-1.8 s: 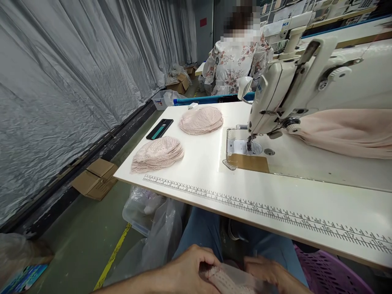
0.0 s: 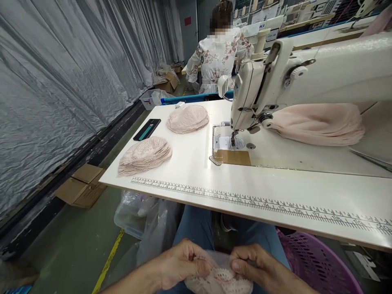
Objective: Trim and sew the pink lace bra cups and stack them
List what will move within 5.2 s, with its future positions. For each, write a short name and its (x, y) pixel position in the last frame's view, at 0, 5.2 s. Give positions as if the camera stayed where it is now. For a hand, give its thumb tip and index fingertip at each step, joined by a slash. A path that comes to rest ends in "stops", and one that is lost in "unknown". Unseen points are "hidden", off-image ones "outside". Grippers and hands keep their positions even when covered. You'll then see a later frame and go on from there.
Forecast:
pink lace bra cup with mesh lining: (219, 276) (270, 283)
left hand: (215, 270)/(220, 273) outside/(279, 290)
right hand: (229, 262)/(242, 281) (299, 283)/outside

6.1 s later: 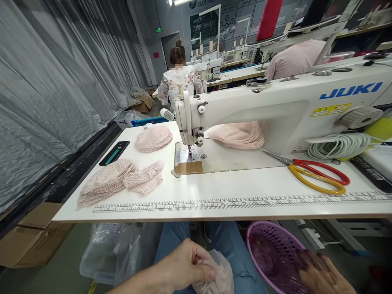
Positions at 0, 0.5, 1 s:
pink lace bra cup with mesh lining: (218, 276) (216, 283) (210, 277)
left hand: (226, 281)/(219, 280) outside/(216, 289) outside/(200, 281)

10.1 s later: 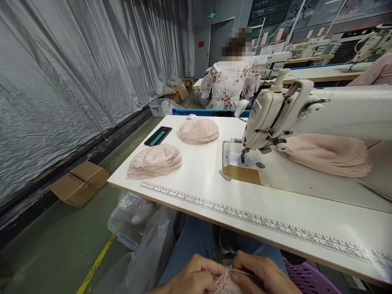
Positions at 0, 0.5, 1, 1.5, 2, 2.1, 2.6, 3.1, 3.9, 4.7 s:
pink lace bra cup with mesh lining: (225, 283) (221, 274) (220, 271) (222, 276) (223, 277) (222, 276) (221, 276) (217, 279) (209, 291) outside
left hand: (213, 287)/outside (217, 289)/(225, 290) (230, 285)/(230, 283) (232, 282)/(219, 284) (232, 290)/(224, 288) (231, 290)/(226, 287) (226, 277)/(221, 288) (221, 292)/(221, 293) (206, 283)/(192, 291) outside

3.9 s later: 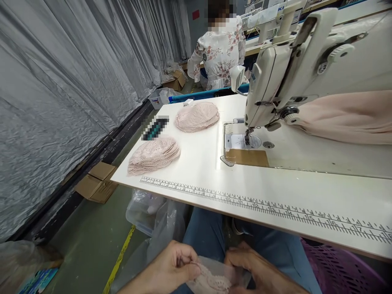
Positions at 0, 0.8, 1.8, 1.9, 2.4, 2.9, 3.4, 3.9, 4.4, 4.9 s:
pink lace bra cup with mesh lining: (214, 278) (218, 287) (204, 275) (203, 274) (216, 285) (216, 293) (221, 291) (223, 293) (223, 292) (221, 291)
left hand: (208, 272)/(199, 278) outside (196, 288)/(187, 278) (194, 287)/(186, 276) outside/(192, 293) outside outside/(200, 291) outside outside/(205, 289) outside/(205, 283)
right hand: (237, 292)/(234, 287) outside (222, 279)/(225, 275) (221, 275)/(228, 279) unknown

